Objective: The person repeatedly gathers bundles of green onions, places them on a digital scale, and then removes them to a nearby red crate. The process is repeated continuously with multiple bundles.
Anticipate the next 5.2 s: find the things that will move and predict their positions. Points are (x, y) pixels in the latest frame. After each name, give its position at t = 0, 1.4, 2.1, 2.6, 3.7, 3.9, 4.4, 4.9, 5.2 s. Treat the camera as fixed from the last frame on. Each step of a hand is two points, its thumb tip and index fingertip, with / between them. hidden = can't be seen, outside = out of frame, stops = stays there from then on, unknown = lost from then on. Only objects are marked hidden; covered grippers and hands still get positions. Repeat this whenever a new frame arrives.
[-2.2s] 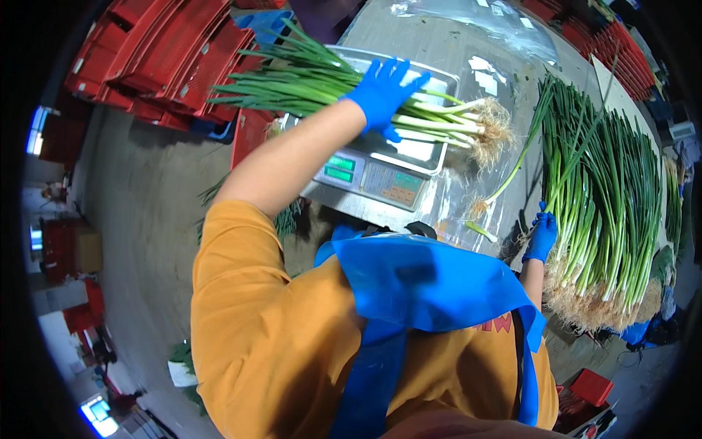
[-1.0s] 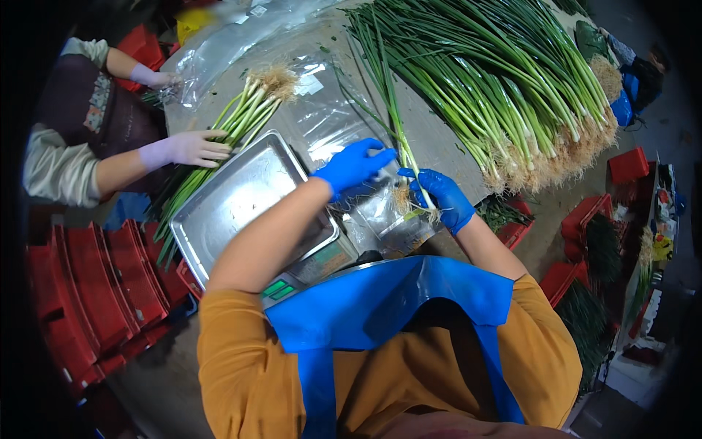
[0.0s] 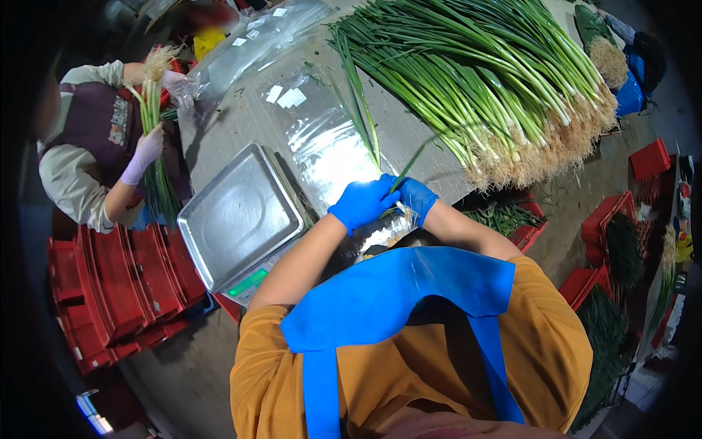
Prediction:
second bunch of green onions: (367, 137) (364, 104) (421, 119) (391, 127) (396, 134) (390, 144) (393, 152) (387, 144) (273, 174)
left hand: (400, 198)/(393, 196) (379, 128)/(352, 96) (419, 137)/(425, 132) (405, 150)/(417, 155) (413, 164)/(415, 161) (399, 175)/(403, 173) (408, 181)/(407, 200) (373, 146)/(410, 149) (219, 190)/(282, 116)
right hand: (383, 173)/(377, 180) (547, 119)/(559, 98) (422, 158)/(423, 145) (409, 192)/(415, 158) (416, 156)/(413, 157) (415, 187)/(410, 187) (401, 177)/(392, 184) (396, 181)/(382, 168) (379, 238)/(364, 207)

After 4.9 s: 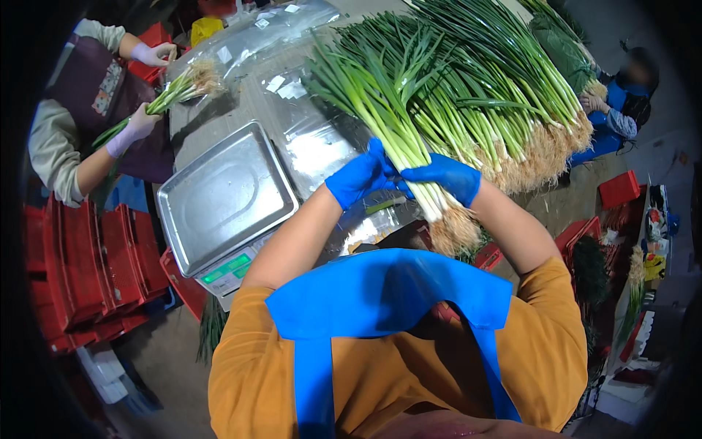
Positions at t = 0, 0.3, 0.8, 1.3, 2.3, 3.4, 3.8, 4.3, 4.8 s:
second bunch of green onions: (395, 137) (292, 140) (203, 219) (208, 218) (234, 193) (187, 232) (195, 220) (205, 214) (184, 239)
left hand: (384, 135)/(411, 147) (244, 138)/(313, 88) (142, 278)/(149, 261) (253, 213)/(241, 160) (234, 214)/(213, 172) (141, 241)/(121, 231) (206, 229)/(196, 216) (240, 209)/(215, 180) (181, 205)/(150, 173)
right hand: (403, 169)/(386, 160) (394, 213)/(375, 187) (286, 198)/(270, 190) (293, 196)/(269, 173) (436, 154)/(436, 149) (247, 135)/(233, 129) (267, 162)/(247, 154) (273, 170)/(245, 159) (278, 162)/(240, 107)

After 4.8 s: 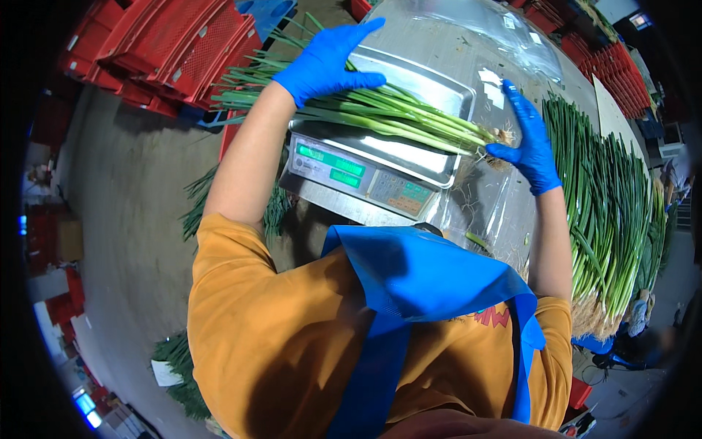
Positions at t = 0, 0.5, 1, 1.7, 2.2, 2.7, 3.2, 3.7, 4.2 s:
second bunch of green onions: (367, 108) (367, 108) (367, 108) (367, 108) (367, 108) (398, 108) (429, 116) (602, 230) hidden
single green onion: hidden (395, 103) (436, 63) (589, 165) (527, 177) (530, 190) (535, 198) stops
left hand: (379, 79)/(381, 24) (411, 84)/(423, 15) (438, 234)/(445, 213) (460, 145)/(476, 137) (478, 221)/(507, 212) (406, 142)/(445, 95) (427, 133)/(456, 110) (517, 242)/(575, 213) (458, 224)/(466, 210)
right hand: (485, 147)/(507, 85) (457, 141)/(460, 119) (516, 123)/(515, 111) (567, 194)/(568, 188) (514, 225)/(526, 209) (518, 231)/(529, 225) (463, 165)/(467, 153) (604, 248)/(602, 224) unknown

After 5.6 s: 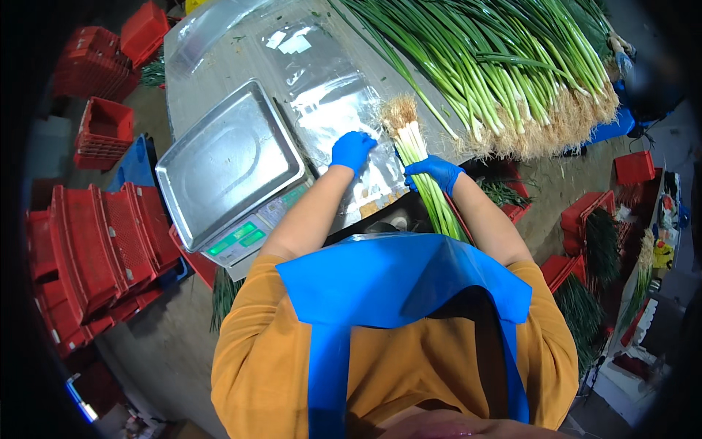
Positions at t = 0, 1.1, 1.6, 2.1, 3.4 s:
second bunch of green onions: (435, 203) (430, 200) (440, 213) (429, 205) (326, 221)
clear plastic sleeve: (331, 115) (333, 112) (331, 107) (345, 90) (226, 154)
left hand: (375, 147)/(369, 147) (373, 144)/(367, 143) (382, 131)/(379, 130) (372, 130)/(372, 128) (199, 175)/(215, 157)
right hand: (406, 171)/(405, 174) (403, 171)/(401, 170) (398, 190)/(401, 186) (381, 167)/(380, 164) (383, 253)/(340, 234)

